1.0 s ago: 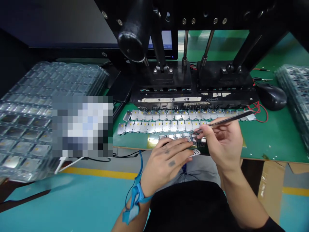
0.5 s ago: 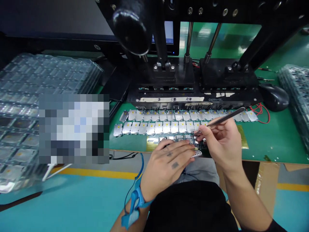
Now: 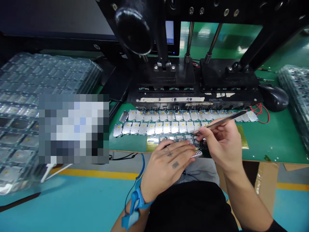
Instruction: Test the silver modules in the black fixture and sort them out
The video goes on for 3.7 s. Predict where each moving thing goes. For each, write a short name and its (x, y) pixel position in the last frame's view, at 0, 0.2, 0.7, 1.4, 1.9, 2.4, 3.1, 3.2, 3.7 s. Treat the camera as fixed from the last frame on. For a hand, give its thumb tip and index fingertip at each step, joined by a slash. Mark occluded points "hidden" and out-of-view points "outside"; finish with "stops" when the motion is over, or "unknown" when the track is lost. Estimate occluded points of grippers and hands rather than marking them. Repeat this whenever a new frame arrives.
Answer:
long dark metal tweezers: (221, 122) (221, 125) (222, 127) (237, 128) (260, 193) (274, 208) (243, 124) (237, 124) (231, 122)
small white strip with black dots: (197, 154) (197, 154) (197, 154) (196, 155) (188, 169) (188, 176) (207, 162) (206, 159) (205, 155)
left hand: (193, 157)/(197, 154) (194, 158)/(197, 153) (192, 158)/(197, 153) (192, 159)/(196, 154) (190, 169)/(195, 166) (195, 177)/(199, 172) (201, 166)/(205, 162) (201, 163)/(205, 160) (201, 160)/(204, 155)
right hand: (199, 129)/(207, 128) (199, 132)/(206, 129) (200, 133)/(207, 130) (209, 134)/(219, 132) (212, 195)/(235, 187) (218, 203)/(243, 198) (217, 129)/(225, 128) (213, 128)/(221, 128) (209, 130)/(216, 128)

